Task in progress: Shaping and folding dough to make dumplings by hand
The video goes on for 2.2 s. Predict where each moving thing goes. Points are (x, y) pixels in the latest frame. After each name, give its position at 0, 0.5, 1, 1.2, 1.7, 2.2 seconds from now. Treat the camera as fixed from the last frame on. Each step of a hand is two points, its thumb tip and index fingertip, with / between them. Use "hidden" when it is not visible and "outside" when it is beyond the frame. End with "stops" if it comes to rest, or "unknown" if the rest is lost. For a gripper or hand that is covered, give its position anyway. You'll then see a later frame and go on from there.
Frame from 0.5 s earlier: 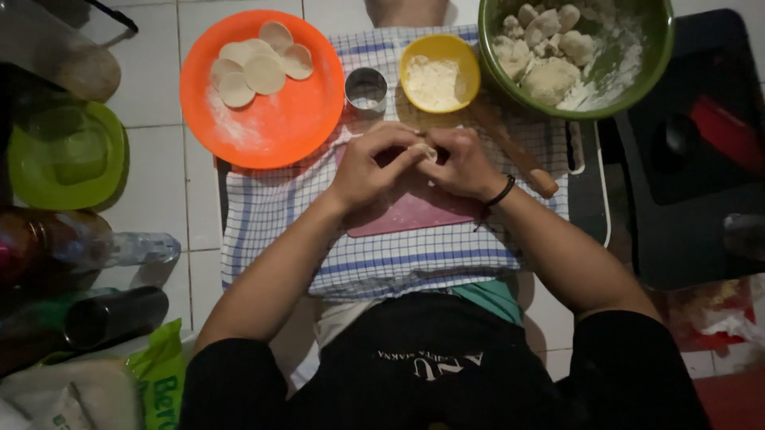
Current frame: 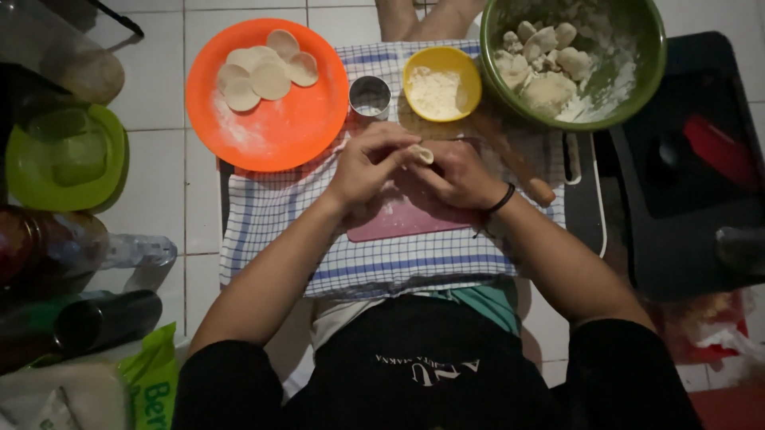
left hand: (416, 154)/(419, 142) (413, 154)/(410, 153) (420, 165)/(412, 164) (417, 155)/(417, 155) (416, 155)/(413, 151) (412, 145)/(414, 146)
right hand: (411, 166)/(424, 176) (404, 172)/(422, 177) (411, 172)/(421, 174) (416, 162)/(420, 168) (423, 155)/(413, 162) (416, 152)/(418, 158)

